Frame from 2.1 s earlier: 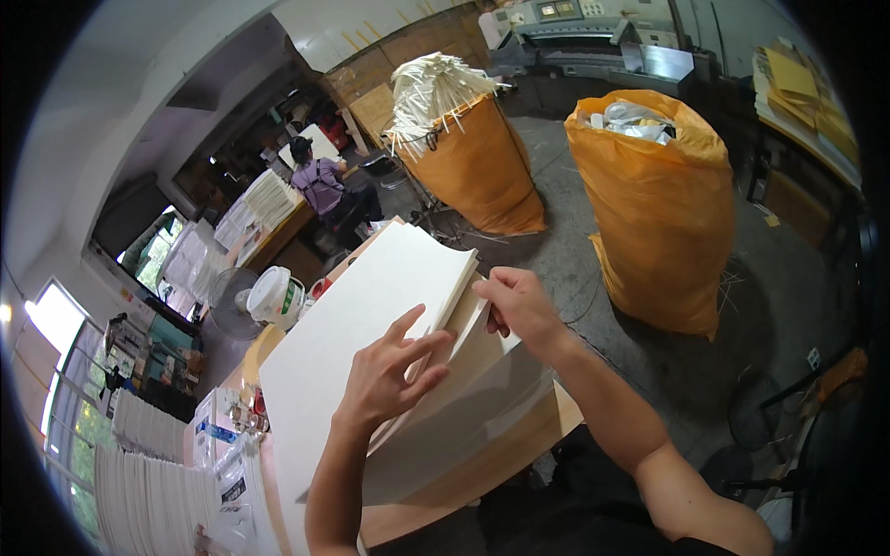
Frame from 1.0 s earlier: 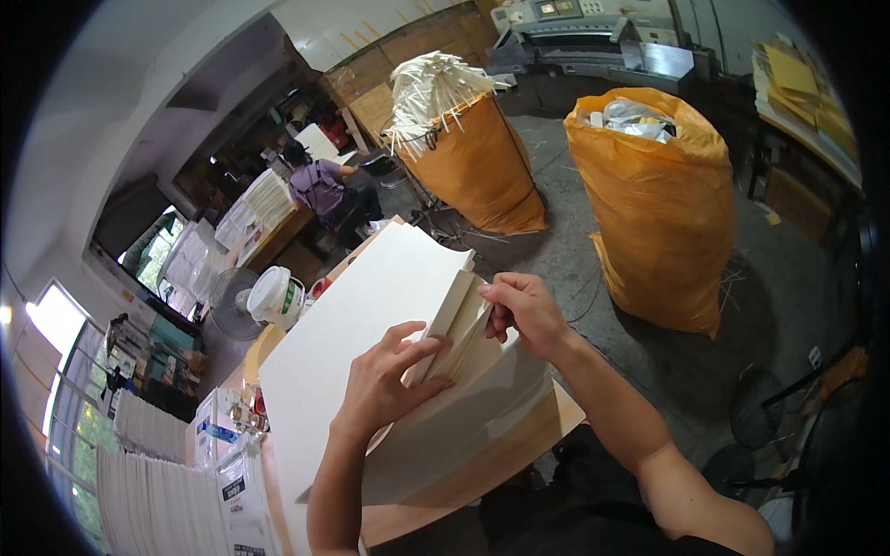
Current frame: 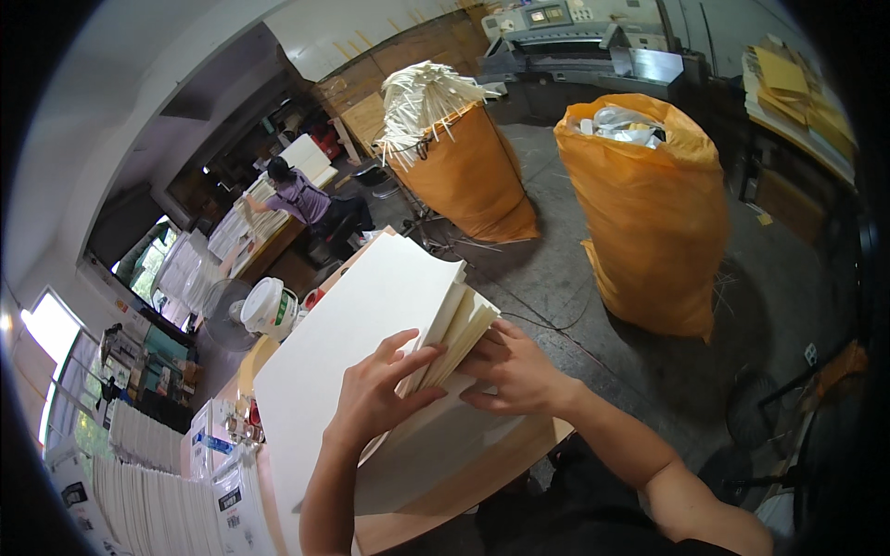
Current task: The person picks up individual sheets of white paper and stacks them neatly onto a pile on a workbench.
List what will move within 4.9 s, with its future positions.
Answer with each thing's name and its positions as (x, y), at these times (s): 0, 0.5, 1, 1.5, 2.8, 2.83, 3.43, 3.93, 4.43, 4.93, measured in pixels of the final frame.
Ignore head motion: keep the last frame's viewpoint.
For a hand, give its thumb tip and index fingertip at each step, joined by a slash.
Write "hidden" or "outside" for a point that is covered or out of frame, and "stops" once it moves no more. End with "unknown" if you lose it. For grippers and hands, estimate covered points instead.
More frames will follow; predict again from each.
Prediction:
left hand: (441, 393)/(442, 351) (445, 394)/(434, 339) (431, 383)/(425, 325) (430, 379)/(445, 348) (447, 377)/(431, 329) (448, 377)/(432, 328) (433, 358)/(455, 326) (454, 390)/(449, 348) (443, 384)/(449, 346) (445, 388)/(447, 354)
right hand: (463, 394)/(456, 364) (465, 400)/(460, 379) (508, 338)/(538, 335) (480, 302)/(493, 321) (474, 388)/(469, 365) (477, 383)/(472, 362) (476, 308)/(500, 323) stops

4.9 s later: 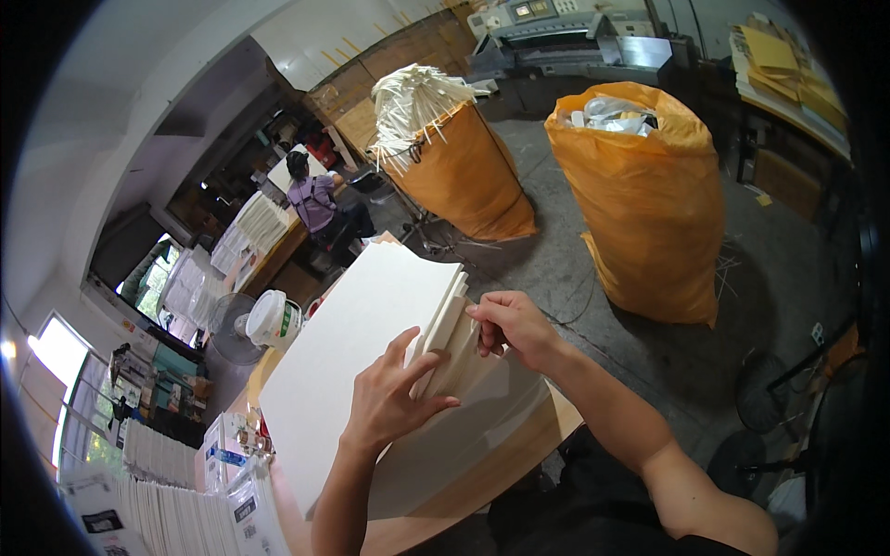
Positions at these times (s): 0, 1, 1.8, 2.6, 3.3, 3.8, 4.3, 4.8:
batch of white paper sheets: (350, 361) (350, 361) (350, 362) (363, 364) (330, 385) (333, 410) (351, 427) (343, 433)
left hand: (443, 392)/(442, 359) (448, 394)/(445, 353) (444, 393)/(446, 355) (453, 402)/(464, 357) (389, 450)/(371, 411) (342, 507)/(329, 496) (345, 529)/(372, 501) (354, 511)/(350, 489)
right hand: (468, 305)/(486, 325) (472, 303)/(487, 323) (472, 304)/(484, 321) (471, 413)/(458, 386) (466, 429)/(456, 386) (474, 387)/(476, 354) (495, 373)/(497, 351) (486, 402)/(477, 360)

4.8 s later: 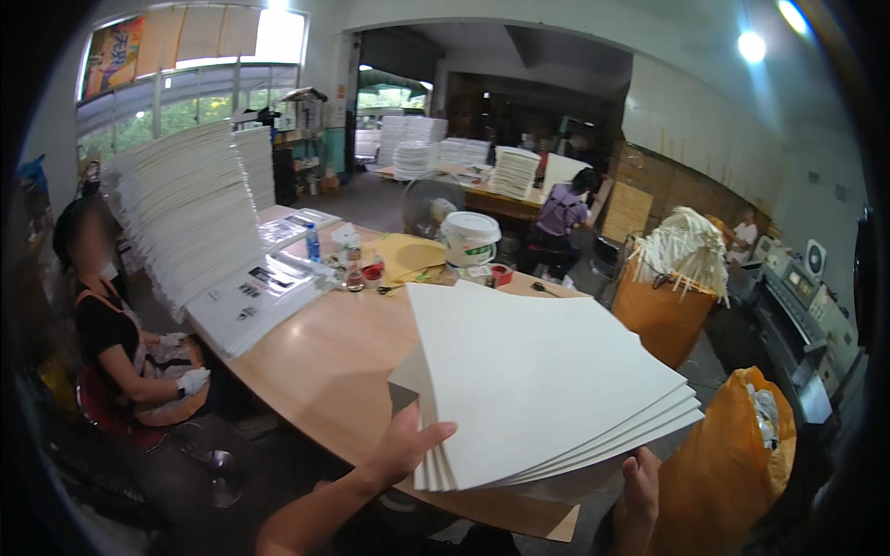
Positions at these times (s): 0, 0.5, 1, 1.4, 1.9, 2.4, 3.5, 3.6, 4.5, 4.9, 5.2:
batch of white paper sheets: (535, 382) (372, 337) (319, 391) (350, 362) stops
left hand: (451, 427)/(451, 407) (247, 458)/(235, 430) (264, 483)/(259, 477) (284, 458)/(285, 456) (282, 426)/(286, 423) (350, 364)/(360, 353) (380, 376)/(374, 351) (391, 389)/(375, 355) (409, 399)/(387, 357) (391, 387)/(386, 362) (364, 376)/(383, 368)
right hand: (626, 465)/(616, 440) (389, 408)/(401, 394) (340, 442)/(347, 441) (388, 504)/(385, 511) (544, 528)/(539, 525) (647, 451)/(636, 435) (639, 443)/(648, 426) (638, 452)/(649, 427) (631, 457)/(652, 426) (643, 452)/(650, 427) (654, 445)/(650, 426)

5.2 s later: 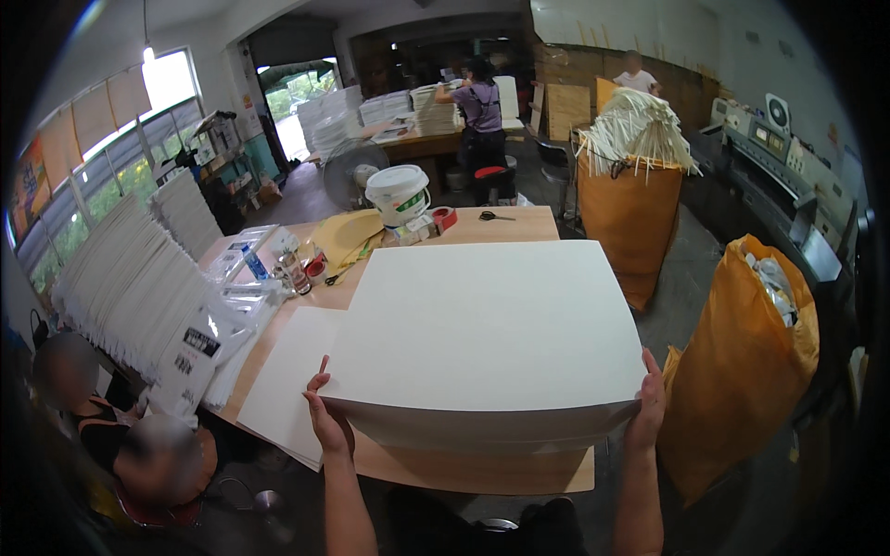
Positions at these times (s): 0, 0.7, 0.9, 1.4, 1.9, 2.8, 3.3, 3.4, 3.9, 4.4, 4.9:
left hand: (307, 391)/(327, 374) (318, 375)/(327, 341) (535, 374)/(547, 356) (561, 383)/(560, 381) (557, 380)/(563, 376) (567, 379)/(567, 367) (566, 381)/(565, 372) (566, 382)/(566, 374) (567, 390)/(570, 365) (561, 395)/(568, 357) (564, 406)/(570, 363)
right hand: (653, 378)/(645, 350) (639, 381)/(632, 353) (640, 380)/(634, 355) (651, 380)/(644, 381) (638, 379)/(650, 402) (646, 372)/(659, 401) (645, 351)/(658, 373) (648, 340)/(655, 366) (643, 320)/(647, 351) stops

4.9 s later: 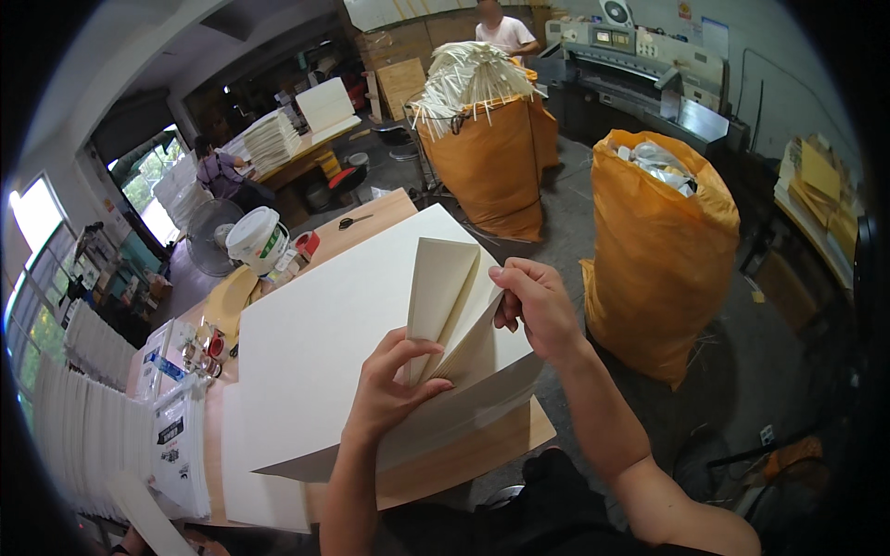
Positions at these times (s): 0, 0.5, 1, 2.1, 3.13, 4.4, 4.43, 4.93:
left hand: (455, 388)/(440, 346) (441, 370)/(442, 336) (432, 359)/(443, 329) (462, 377)/(453, 327) (440, 356)/(450, 323) (436, 359)/(447, 333) (438, 359)/(447, 332) (461, 380)/(448, 337)
right hand: (495, 266)/(507, 296) (493, 263)/(504, 293) (490, 274)/(504, 302) (483, 397)/(484, 364) (521, 330)/(550, 335) (497, 289)/(518, 319) (499, 289)/(520, 319) (505, 278)/(515, 307)

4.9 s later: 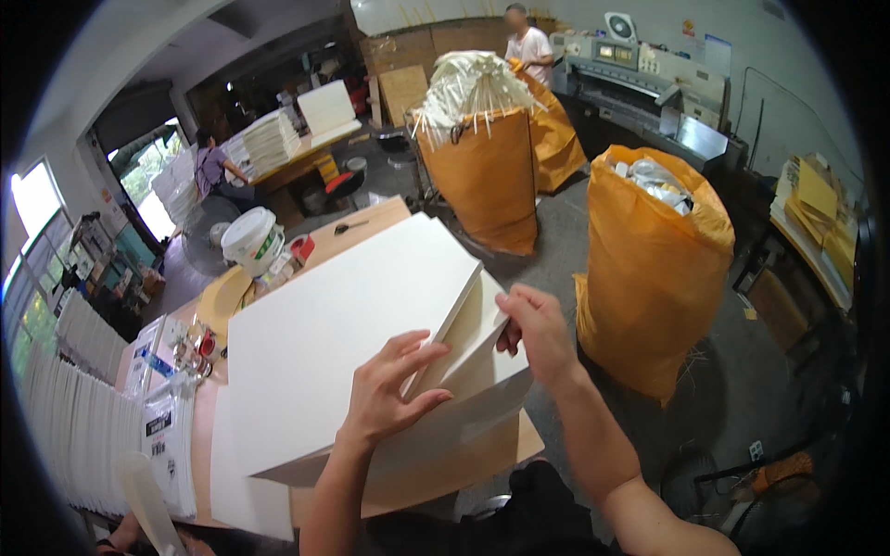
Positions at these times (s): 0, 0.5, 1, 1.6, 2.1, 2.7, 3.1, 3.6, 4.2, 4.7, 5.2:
left hand: (453, 394)/(442, 351) (456, 396)/(444, 349) (435, 373)/(452, 342) (448, 397)/(453, 351) (441, 388)/(452, 350) (447, 385)/(455, 348) (452, 390)/(459, 345) (460, 384)/(459, 330) (460, 382)/(450, 338) (459, 380)/(454, 329) (451, 370)/(491, 346)
right hand: (500, 295)/(509, 324) (501, 292)/(511, 321) (494, 302)/(510, 330) (505, 297)/(515, 326) (500, 298)/(507, 324) (503, 299)/(513, 323) (511, 337)/(523, 341) (469, 405)/(470, 372) (475, 398)/(478, 371) (530, 354)/(548, 364) (527, 355)/(550, 362)

